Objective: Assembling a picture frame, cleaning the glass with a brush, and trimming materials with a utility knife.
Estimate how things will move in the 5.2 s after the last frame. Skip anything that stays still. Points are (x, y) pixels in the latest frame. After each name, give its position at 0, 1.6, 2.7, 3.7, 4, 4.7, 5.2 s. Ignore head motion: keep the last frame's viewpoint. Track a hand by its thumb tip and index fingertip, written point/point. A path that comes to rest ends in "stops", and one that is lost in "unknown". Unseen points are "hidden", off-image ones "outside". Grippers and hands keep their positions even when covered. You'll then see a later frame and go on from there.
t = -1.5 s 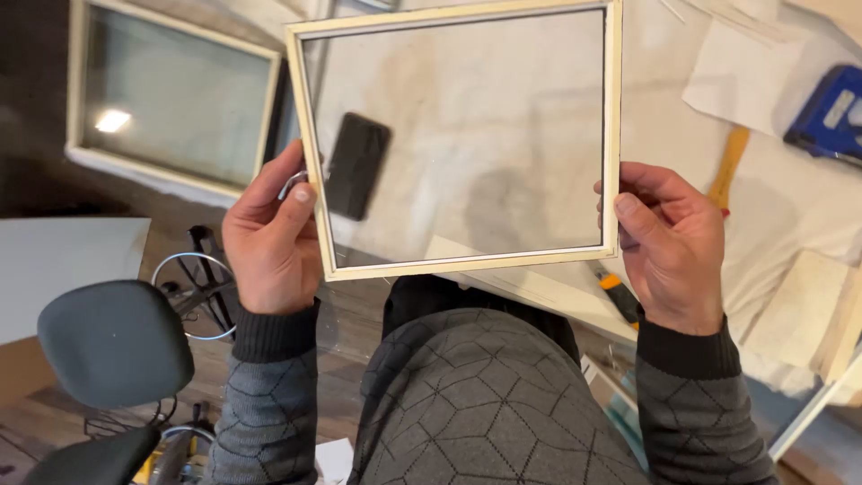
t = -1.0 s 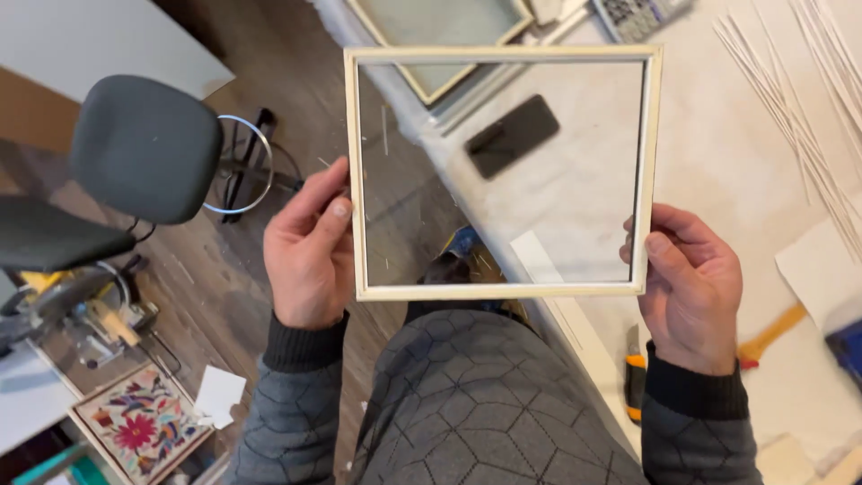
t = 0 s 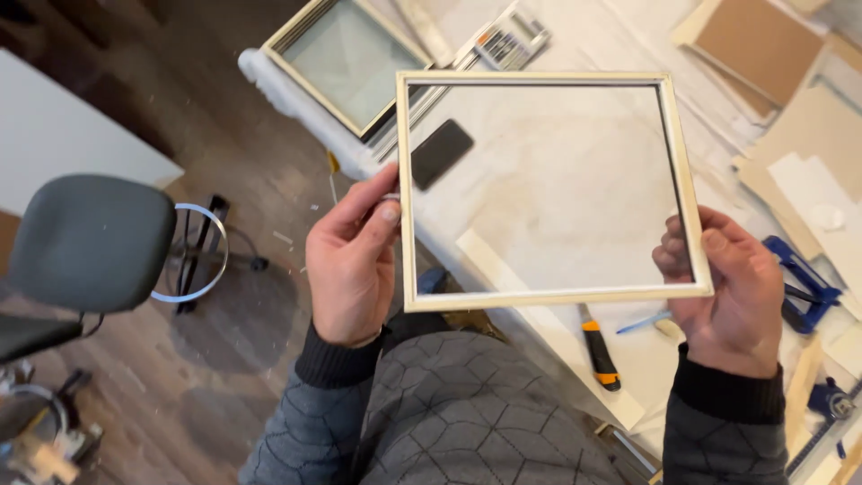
cream wooden picture frame with glass: (545, 189) outside (761, 201) (646, 270) (646, 271) (656, 283) (645, 265)
left hand: (392, 208)/(395, 166) outside (602, 178)/(614, 101) (603, 219)/(616, 208) (605, 219)/(615, 208) (597, 233)/(605, 222) (596, 223)/(607, 213)
right hand: (713, 236)/(690, 217) outside outside (681, 348)/(697, 337) (683, 347)/(697, 337) (685, 357)/(697, 352) (711, 406)/(724, 407)

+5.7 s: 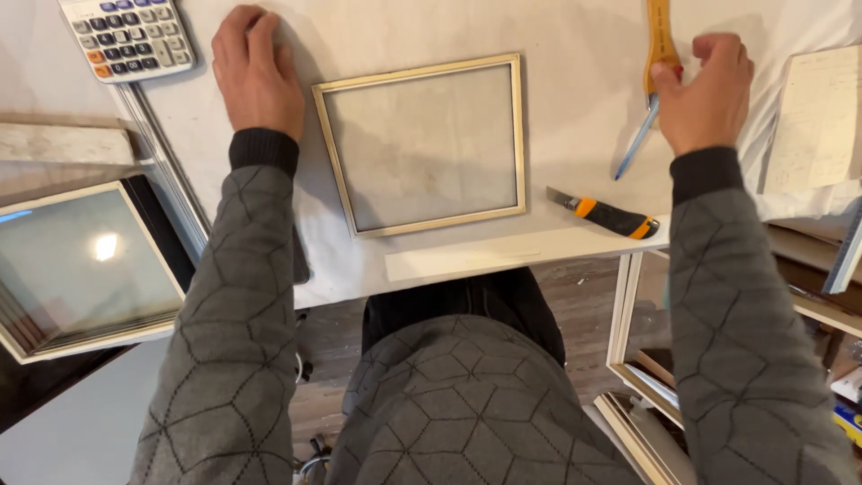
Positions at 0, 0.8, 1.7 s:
flat brush with yellow wooden handle: (661, 51) (587, 99) (445, 114)
right hand: (667, 71)/(700, 54) (582, 104)/(590, 88) (453, 125)/(451, 108)

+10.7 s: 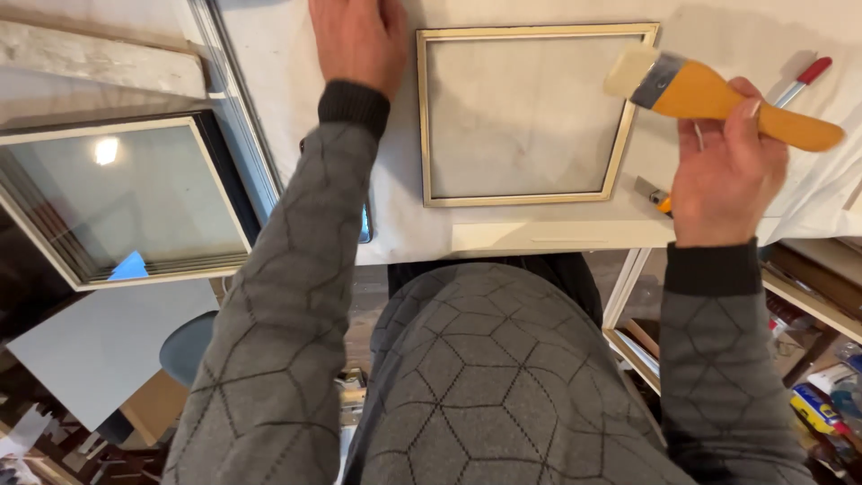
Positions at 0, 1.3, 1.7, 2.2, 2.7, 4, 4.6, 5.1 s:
cream wooden picture frame with glass: (529, 116) (484, 198) (458, 211) (481, 214) (392, 229) (282, 246) (267, 250) (254, 252)
flat brush with yellow wooden handle: (721, 102) (635, 213) (606, 232) (628, 260) (538, 275) (317, 333) (211, 338) (195, 363)
left hand: (382, 16)/outside (407, 304)/(377, 244) (395, 317)/(356, 249) (390, 302)/(361, 232) (317, 318)/(279, 256) (201, 341)/(176, 280) (191, 348)/(164, 287) (179, 352)/(150, 289)
right hand: (734, 109)/(722, 92) (677, 203)/(642, 195) (648, 228)/(618, 219) (675, 261)/(643, 246) (580, 269)/(549, 263) (310, 329)/(312, 317) (193, 346)/(227, 321) (195, 377)/(206, 378)

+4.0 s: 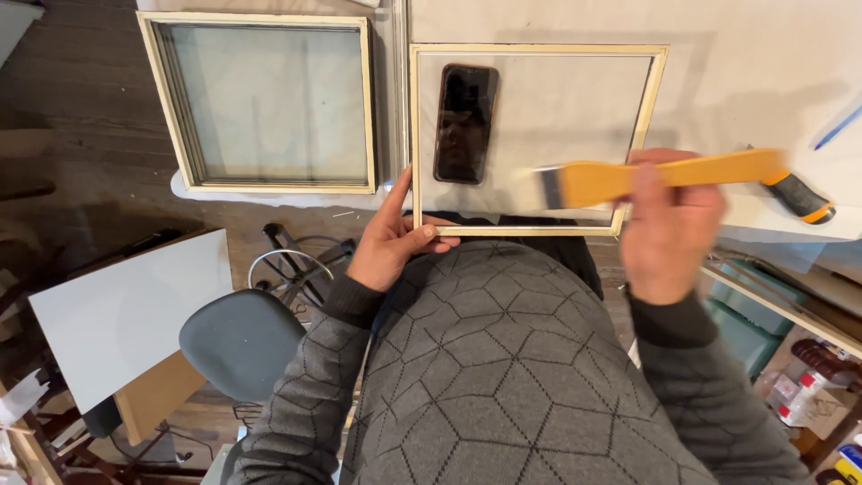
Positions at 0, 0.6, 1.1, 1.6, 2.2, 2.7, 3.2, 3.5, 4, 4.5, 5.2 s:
cream wooden picture frame with glass: (531, 140) (517, 143) (511, 139) (506, 138) (502, 133) (509, 142) (501, 137) (502, 136) (507, 129) (508, 137) (499, 134)
flat brush with yellow wooden handle: (646, 176) (604, 136) (523, 193) (544, 203) (550, 187) (601, 173) (498, 141) (640, 167) (500, 218) (499, 229) (597, 164)
left hand: (428, 228)/(408, 168) (419, 233)/(398, 173) (415, 231)/(392, 169) (408, 230)/(386, 167) (403, 226)/(378, 163) (403, 228)/(381, 165) (400, 226)/(379, 161) stops
right hand: (647, 168)/(639, 164) (595, 135)/(620, 122) (508, 213)/(537, 206) (521, 227)/(554, 220) (538, 193)/(543, 181) (588, 193)/(583, 177) (515, 177)/(510, 144) (618, 168)/(645, 165) (489, 225)/(515, 222) (492, 250)/(518, 234) (612, 171)/(619, 155)

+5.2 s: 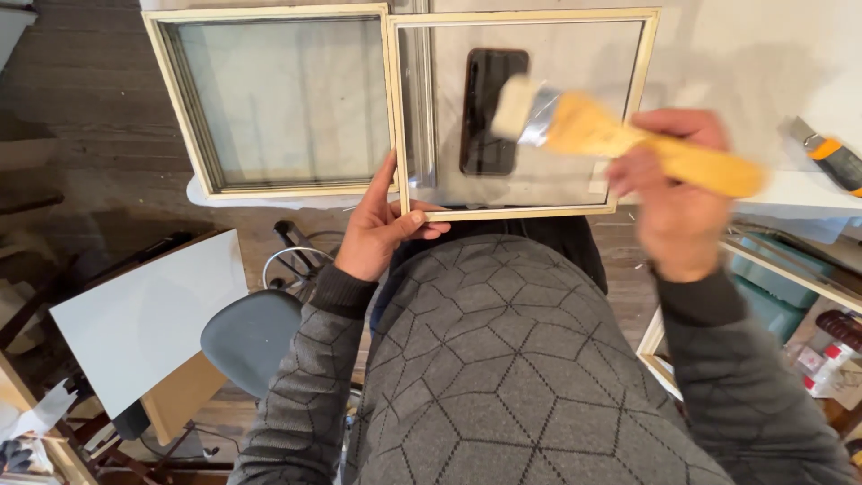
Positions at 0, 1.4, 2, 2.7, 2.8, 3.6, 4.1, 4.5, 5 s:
flat brush with yellow wooden handle: (622, 139) (675, 99) (610, 119) (664, 136) (757, 153) (710, 268) (495, 137) (646, 122) (597, 151)
left hand: (418, 213)/(393, 149) (416, 215)/(392, 151) (416, 213)/(392, 150) (412, 213)/(388, 150) (410, 211)/(385, 150) (403, 214)/(379, 151) stops
right hand: (639, 145)/(645, 129) (658, 104)/(645, 95) (619, 104)/(610, 104) (714, 122)/(695, 131) (803, 159)/(781, 173) (700, 271)/(698, 270) (485, 171)/(507, 139) (600, 127)/(603, 132) (606, 153)/(598, 144)

